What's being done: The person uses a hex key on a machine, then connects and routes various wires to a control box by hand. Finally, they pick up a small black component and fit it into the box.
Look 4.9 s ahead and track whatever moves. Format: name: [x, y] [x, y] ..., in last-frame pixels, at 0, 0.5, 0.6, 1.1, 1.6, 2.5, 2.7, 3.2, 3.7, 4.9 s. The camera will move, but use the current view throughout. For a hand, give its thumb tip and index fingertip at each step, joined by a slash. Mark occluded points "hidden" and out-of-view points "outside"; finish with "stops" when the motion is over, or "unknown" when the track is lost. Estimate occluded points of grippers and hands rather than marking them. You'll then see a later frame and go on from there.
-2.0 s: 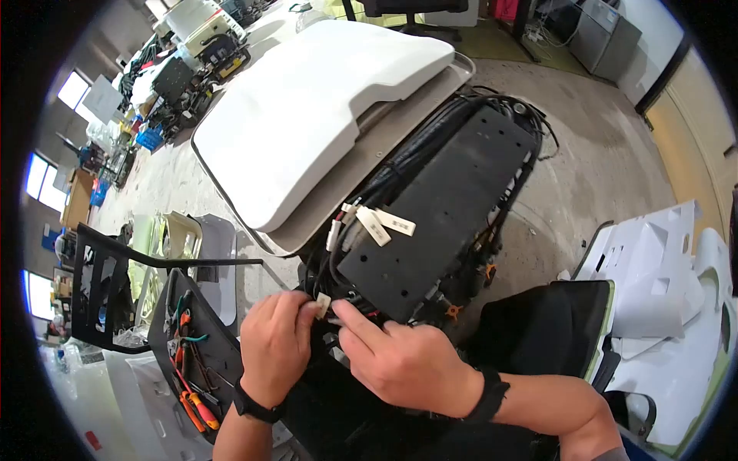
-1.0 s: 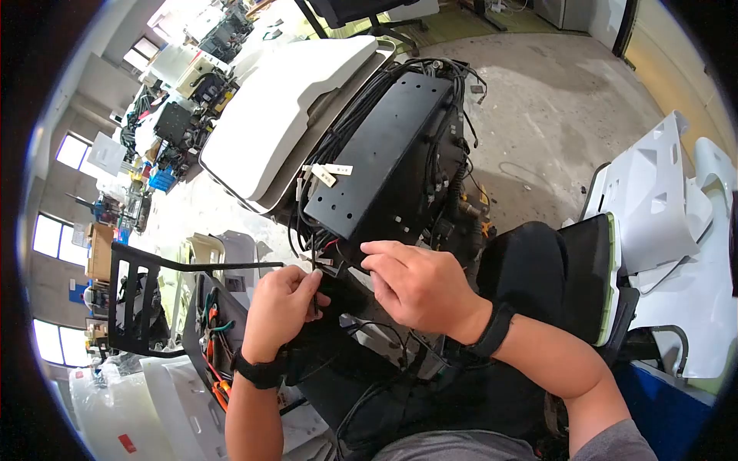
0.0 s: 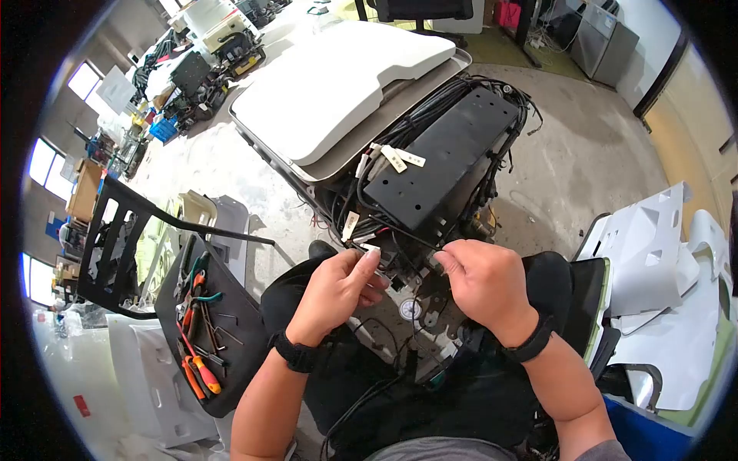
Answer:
dark L-shaped hex key: [422, 241] [417, 241] [419, 242] [403, 250] [337, 180] [343, 187] [347, 192] [364, 184] [367, 195] hidden
left hand: [373, 249]/[378, 275] [366, 244]/[368, 274] [370, 252]/[370, 279] [377, 250]/[384, 256] [337, 191]/[345, 191] [363, 231]/[352, 209] [371, 260]/[359, 221] [365, 263]/[364, 229] [362, 257]/[360, 224] [370, 202]/[362, 203]
right hand: [443, 255]/[454, 263] [437, 257]/[442, 257] [437, 257]/[440, 256] [426, 263]/[428, 256] [407, 215]/[408, 208] [352, 165]/[356, 160] [364, 170]/[358, 164] [386, 174]/[372, 162] [393, 186]/[369, 180] [379, 191]/[371, 188]

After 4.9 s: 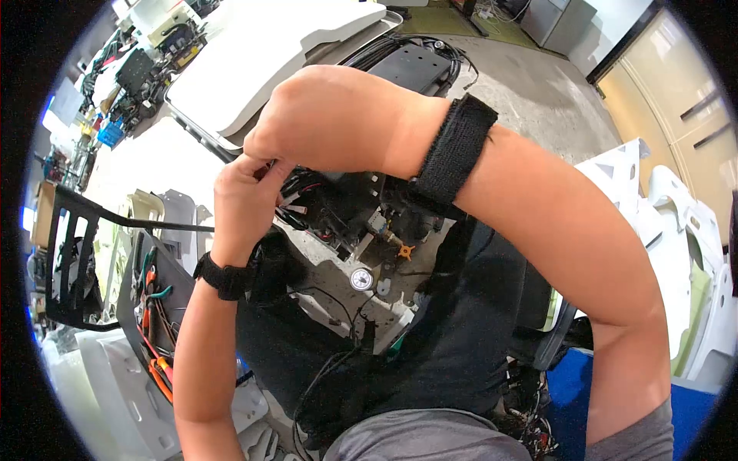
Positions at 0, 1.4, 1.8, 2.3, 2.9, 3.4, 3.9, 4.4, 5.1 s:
left hand: [292, 162]/[286, 165] [295, 162]/[288, 158] [292, 167]/[292, 155] [292, 160]/[285, 156] [289, 160]/[287, 153] [294, 153]/[286, 146] [291, 166]/[288, 154] [294, 167]/[288, 156] [292, 167]/[288, 161]
right hand: [292, 144]/[284, 141] [267, 146]/[279, 137] [265, 156]/[279, 145] [246, 152]/[256, 140] [270, 131]/[283, 121] [251, 143]/[268, 138] [262, 145]/[269, 140] [250, 154]/[255, 146] [262, 147]/[278, 142]

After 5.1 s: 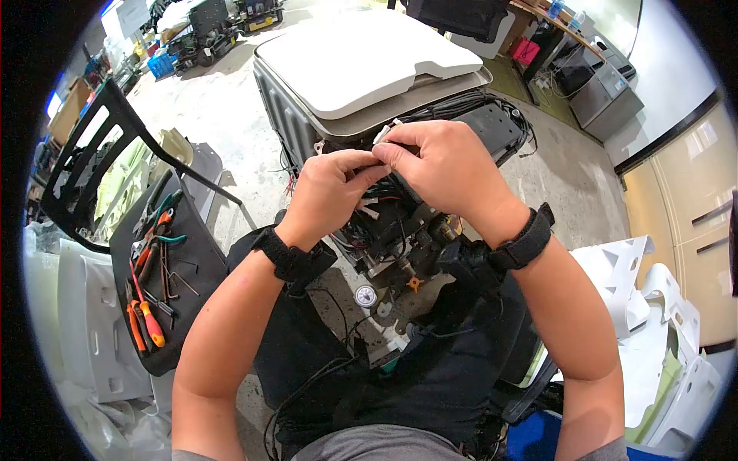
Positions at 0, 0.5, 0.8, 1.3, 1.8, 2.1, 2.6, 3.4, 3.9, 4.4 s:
dark L-shaped hex key: hidden hidden [371, 151] [372, 152] [373, 154] [371, 147] [370, 148] [362, 167] [371, 156] [390, 183]
left hand: [383, 174]/[378, 166] [385, 167]/[377, 153] [382, 167]/[372, 168] [375, 164]/[370, 160] [379, 173]/[377, 167] [382, 165]/[369, 165] [381, 175]/[372, 171] [367, 205]/[352, 206] [364, 214]/[354, 210] [363, 212]/[356, 210]
right hand: [383, 147]/[389, 148] [373, 136]/[377, 137] [387, 129]/[397, 125] [379, 133]/[377, 136] [391, 133]/[381, 126] [385, 130]/[392, 127] [378, 136]/[378, 131] [381, 133]/[371, 130] [401, 129]/[393, 127] [433, 187]/[416, 168]

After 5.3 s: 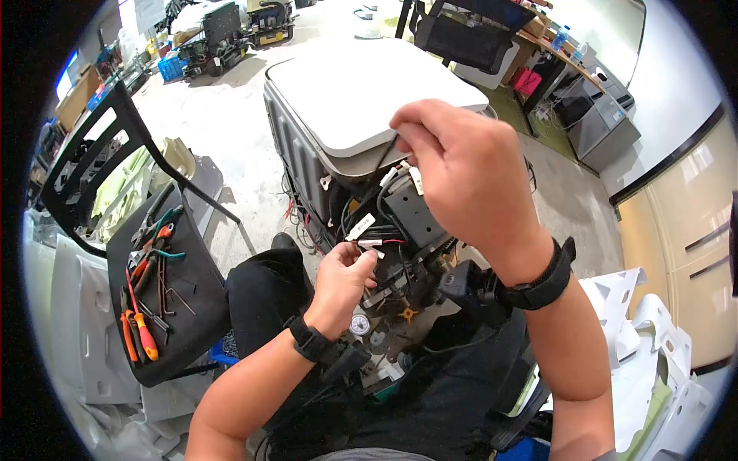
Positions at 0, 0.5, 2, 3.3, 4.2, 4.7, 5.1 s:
dark L-shaped hex key: [382, 160] [441, 209] [403, 269] hidden hidden hidden hidden
small black box-shaped component: hidden [376, 283] [381, 319] [375, 323] [377, 311] [377, 305] [456, 345]
left hand: [374, 252]/[373, 252] [365, 277]/[363, 270] [383, 324]/[371, 313] [381, 311]/[380, 311] [372, 303]/[368, 301] [365, 302]/[369, 300] [450, 335]/[450, 328]
right hand: [411, 125]/[404, 118] [478, 184]/[468, 183] [389, 309]/[399, 302] [360, 321]/[360, 312] [181, 389]/[172, 375] [406, 298]/[411, 285] [472, 353]/[465, 355]

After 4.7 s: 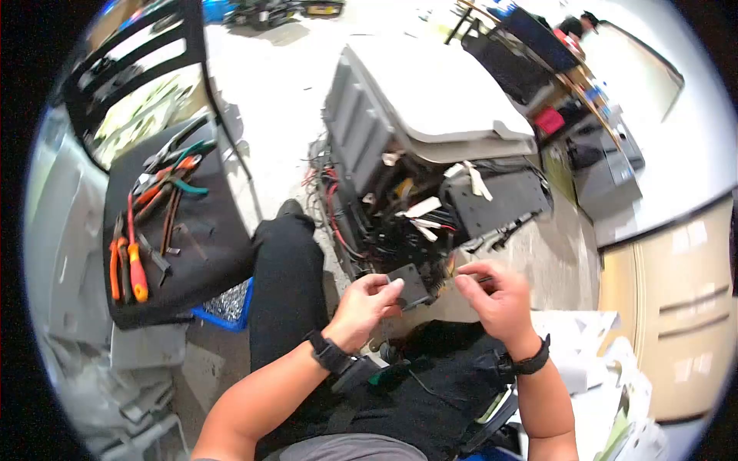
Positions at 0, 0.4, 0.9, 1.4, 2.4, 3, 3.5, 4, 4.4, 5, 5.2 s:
dark L-shaped hex key: hidden hidden [484, 452] outside [488, 303] [472, 292] [453, 295] hidden hidden hidden hidden
small black box-shaped component: [408, 286] [476, 335] [491, 421] [466, 459] hidden hidden hidden hidden hidden hidden hidden
left hand: [400, 281]/[398, 281] [476, 323]/[471, 319] [487, 323]/[482, 325] [478, 322]/[472, 323] [467, 323]/[465, 317] [444, 281]/[443, 286] [397, 225]/[391, 198] [416, 261]/[403, 192] [399, 238]/[402, 206] [405, 235]/[396, 170] [410, 238]/[398, 166]
right hand: [456, 281]/[459, 271] [487, 344]/[478, 346] [496, 433]/[492, 442] outside [507, 281]/[499, 277] [489, 280]/[484, 279] [467, 282]/[462, 285] [490, 254]/[482, 253] [492, 244]/[483, 254] [483, 219]/[474, 222] [479, 225]/[473, 228]

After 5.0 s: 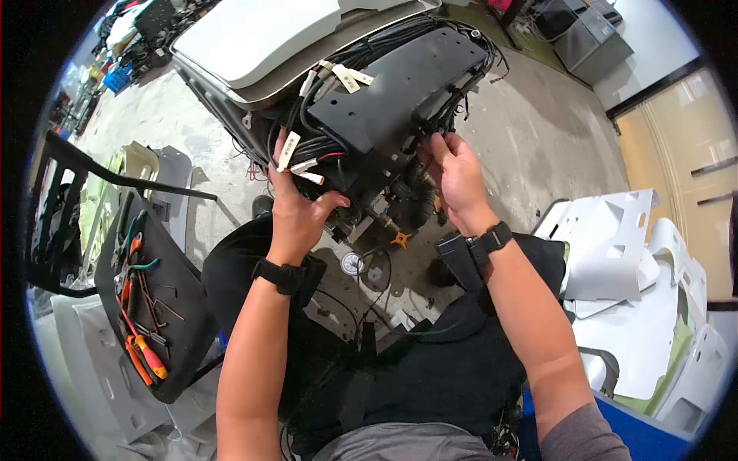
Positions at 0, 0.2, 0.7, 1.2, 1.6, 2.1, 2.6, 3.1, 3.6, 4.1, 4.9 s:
dark L-shaped hex key: hidden hidden [464, 178] [483, 191] [492, 186] [507, 180] [496, 181] [502, 184] [502, 182] [487, 190] hidden
left hand: [341, 200]/[286, 138] [345, 204]/[284, 133] [336, 206]/[301, 170] [296, 188]/[268, 161] [328, 207]/[329, 216] [388, 228]/[378, 229] [385, 237]/[383, 236] [433, 257]/[438, 252] [468, 292]/[470, 287] [431, 283]/[430, 279] [431, 280]/[430, 276]
right hand: [432, 135]/[425, 142] [435, 143]/[431, 148] [461, 160]/[457, 162] [484, 167]/[479, 171] [501, 156]/[490, 162] [514, 150]/[505, 156] [507, 154]/[499, 158] [515, 151]/[502, 159] [516, 151]/[503, 157] [499, 155]/[486, 164] [500, 151]/[492, 156]

